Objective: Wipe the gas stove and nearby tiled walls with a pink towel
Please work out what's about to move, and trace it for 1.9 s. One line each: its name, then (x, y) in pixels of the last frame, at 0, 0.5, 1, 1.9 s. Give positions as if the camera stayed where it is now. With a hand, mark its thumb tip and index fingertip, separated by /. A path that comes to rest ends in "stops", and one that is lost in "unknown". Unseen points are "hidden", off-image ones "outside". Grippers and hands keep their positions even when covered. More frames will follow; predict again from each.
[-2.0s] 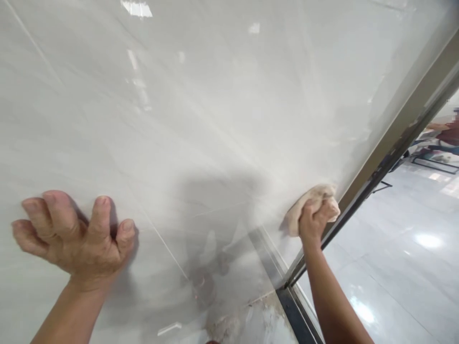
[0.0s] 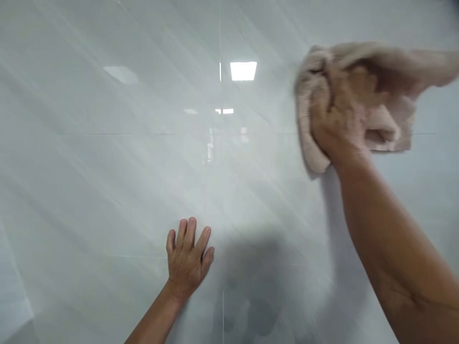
pink towel: (262, 254) (210, 215) (223, 229) (226, 167)
left hand: (210, 244)/(210, 229) (219, 260)/(217, 245) (229, 228)/(222, 200) (244, 164)/(248, 131)

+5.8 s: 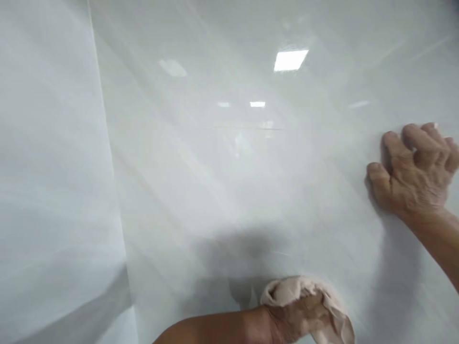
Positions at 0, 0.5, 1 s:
pink towel: hidden (258, 194) (213, 134)
right hand: (367, 167)/(380, 134) (369, 165)/(384, 134) (374, 161)/(384, 130)

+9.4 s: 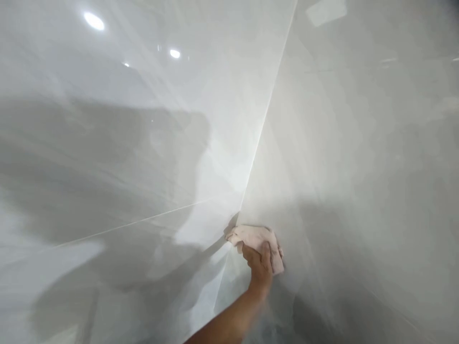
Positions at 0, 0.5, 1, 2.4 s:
pink towel: hidden (371, 232) hidden outside

